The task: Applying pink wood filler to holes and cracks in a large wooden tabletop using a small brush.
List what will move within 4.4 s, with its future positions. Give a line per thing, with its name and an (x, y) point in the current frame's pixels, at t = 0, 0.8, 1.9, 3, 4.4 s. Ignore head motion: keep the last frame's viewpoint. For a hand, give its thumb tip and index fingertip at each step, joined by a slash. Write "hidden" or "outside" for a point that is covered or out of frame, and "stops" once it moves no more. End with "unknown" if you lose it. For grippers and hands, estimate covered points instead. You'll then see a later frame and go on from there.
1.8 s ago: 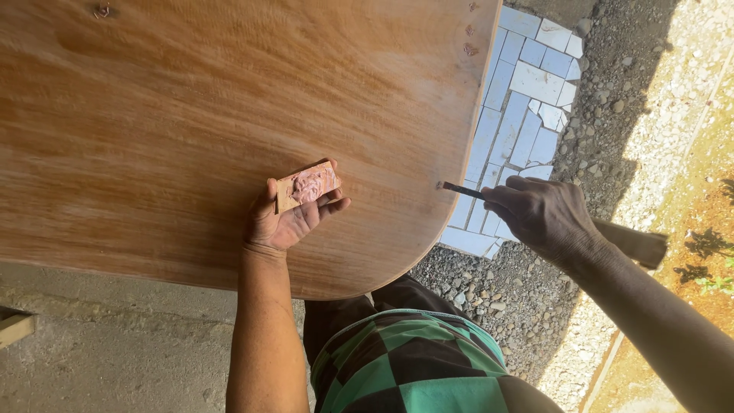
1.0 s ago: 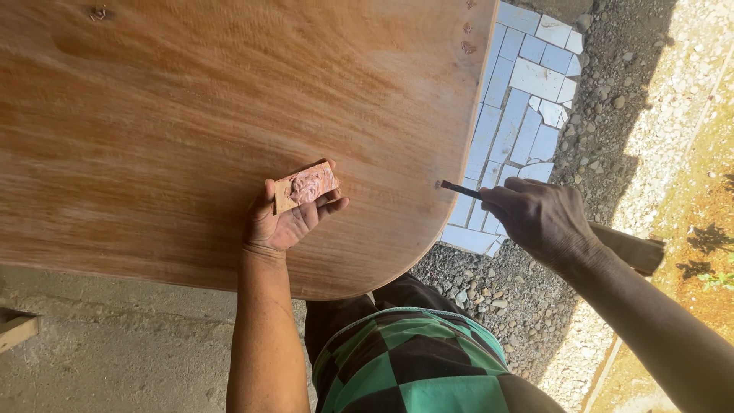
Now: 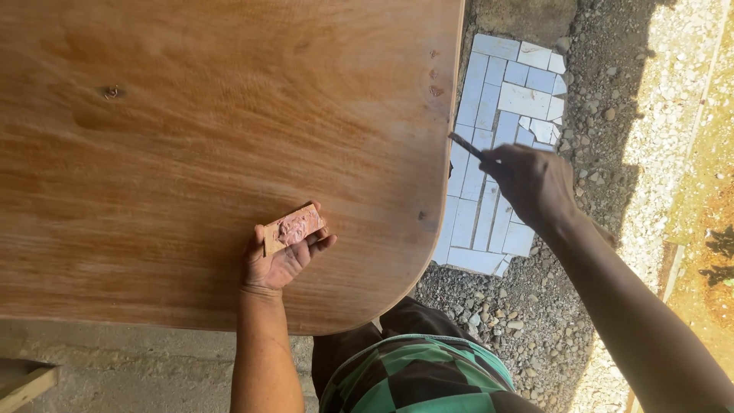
small wooden block with pink filler: (294, 228) (295, 228) (301, 172) (260, 276) (400, 270)
narrow filler applicator with long wooden handle: (470, 148) (458, 136) (526, 174) (399, 96) (319, 79)
left hand: (254, 229)/(317, 207) (258, 225)/(320, 209) (266, 176)/(318, 153) (243, 309)/(248, 246) (398, 296)/(386, 254)
right hand: (487, 163)/(485, 162) (470, 152)/(471, 151) (536, 189)/(533, 187) (424, 88)/(408, 84) (325, 49)/(318, 55)

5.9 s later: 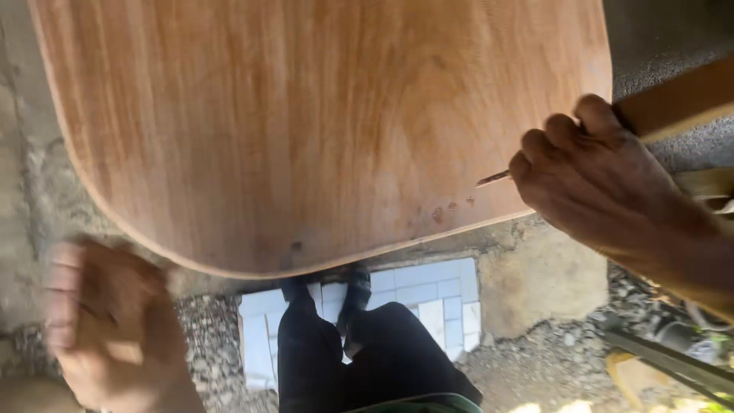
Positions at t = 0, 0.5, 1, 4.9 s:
narrow filler applicator with long wooden handle: (499, 177) (608, 74) (449, 110) hidden
right hand: (541, 176)/(564, 180) (677, 91)/outside (685, 103)/outside outside

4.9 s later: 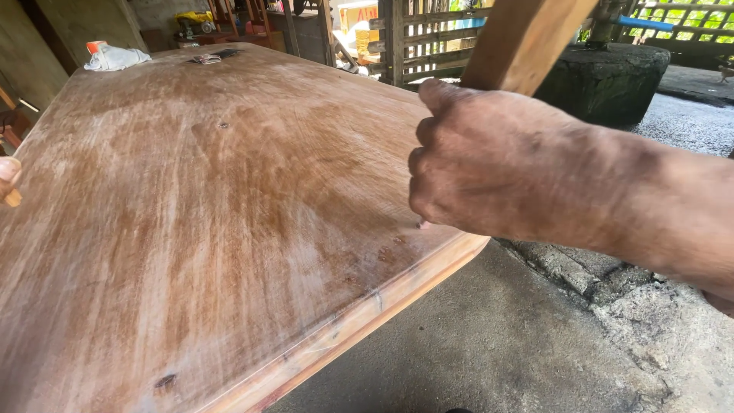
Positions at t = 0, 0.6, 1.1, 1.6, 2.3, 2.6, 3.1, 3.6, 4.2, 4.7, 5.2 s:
small wooden block with pink filler: hidden hidden outside (38, 119) (24, 117) (2, 119) (17, 121) (12, 111) (36, 121) (27, 117) (18, 115)
narrow filler applicator with long wooden handle: (516, 69) (528, 59) (480, 227) (447, 292) (442, 289) (446, 300) (441, 294) (457, 293) (441, 301) (439, 297) (439, 312)
right hand: (499, 179)/(501, 165) (492, 195)/(505, 178) (569, 186)/(583, 163) (467, 307)/(464, 291) (472, 298)/(471, 286) (493, 315)/(477, 299) (490, 316)/(459, 290) (506, 319)/(479, 287) (461, 317)/(460, 298) (464, 309)/(465, 294) (448, 337)/(453, 333)

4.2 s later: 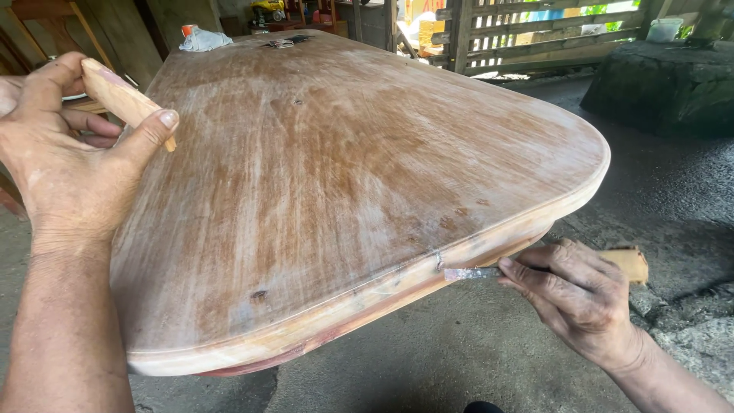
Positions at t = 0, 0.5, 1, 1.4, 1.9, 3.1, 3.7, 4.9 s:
small wooden block with pink filler: (126, 101) (119, 98) (113, 97) (114, 100) (46, 84) (428, 239) (446, 243) (331, 188)
narrow filler applicator with long wooden handle: (482, 272) (479, 268) (479, 284) (462, 287) (477, 289) (487, 212) (482, 220) (460, 254)
left hand: (164, 126)/(85, 69) (156, 128)/(77, 66) (153, 126)/(67, 69) (153, 134)/(70, 74) (94, 135)/(55, 131) (414, 276)/(430, 175) (459, 308)/(437, 189) (304, 208)/(304, 129)
right hand: (502, 289)/(501, 269) (506, 281)/(507, 265) (488, 310)/(493, 305) (468, 309)/(475, 301) (477, 312)/(484, 306) (548, 235)/(544, 211) (533, 247)/(540, 236) (508, 269)/(489, 251)

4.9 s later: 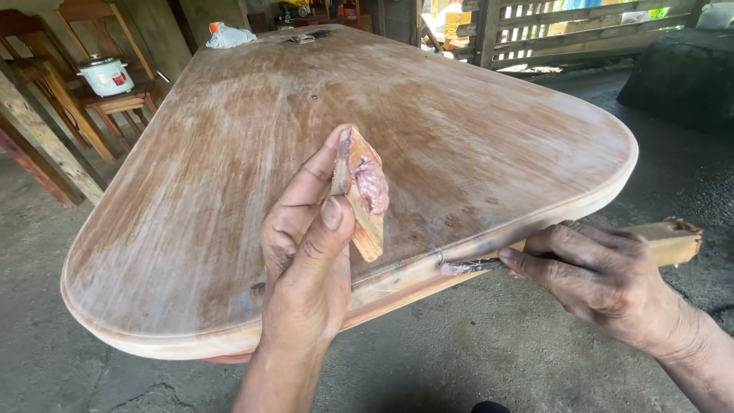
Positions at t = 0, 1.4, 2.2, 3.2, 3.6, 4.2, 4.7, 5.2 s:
small wooden block with pink filler: (362, 192) (350, 189) (345, 194) (352, 200) (358, 203) (360, 336) (404, 272) (466, 253)
narrow filler applicator with long wooden handle: (479, 265) (473, 272) (488, 261) (491, 255) (479, 263) (579, 262) (668, 402) outside
left hand: (339, 207)/(340, 136) (336, 205)/(330, 137) (328, 207)/(322, 142) (340, 208)/(329, 150) (344, 218)/(338, 150) (323, 302)/(354, 276) (386, 263)/(413, 252) (448, 229)/(492, 261)
right hand: (526, 284)/(509, 263) (519, 289)/(505, 267) (534, 279)/(518, 255) (541, 259)/(511, 250) (525, 283)/(502, 267) (629, 314)/(607, 289) outside outside

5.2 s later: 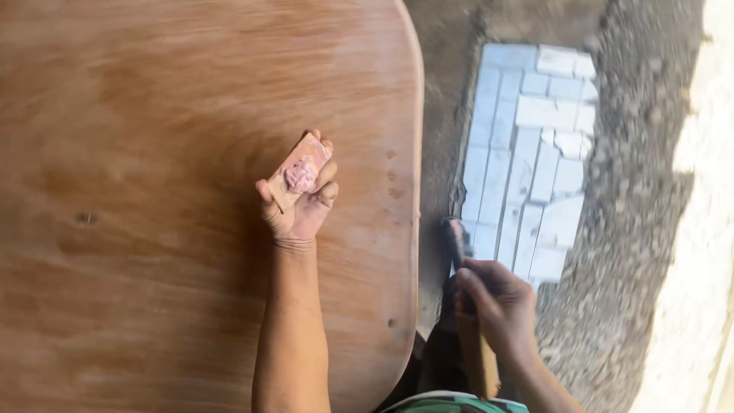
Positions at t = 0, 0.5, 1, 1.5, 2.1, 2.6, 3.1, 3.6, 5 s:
small wooden block with pink filler: (297, 173) (315, 157) (319, 158) (307, 162) (302, 162) (290, 173) (296, 190) (293, 194) (267, 200)
narrow filler applicator with long wooden handle: (461, 250) (441, 262) (439, 261) (445, 273) (438, 272) (435, 274) (436, 284) (437, 288) (417, 281)
left hand: (252, 191)/(315, 136) (270, 154)/(342, 136) (273, 151)/(345, 138) (265, 156)/(336, 142) (256, 158)/(328, 142) (244, 171)/(318, 152) (249, 188)/(326, 166) (244, 196)/(322, 173) (217, 202)/(293, 177)
right hand: (464, 274)/(464, 263) (442, 288)/(438, 277) (440, 290)/(440, 281) (443, 305)/(440, 296) (438, 302)/(436, 301) (443, 303)/(434, 295) (446, 308)/(436, 301) (447, 312)/(434, 308) (422, 312)/(428, 299)

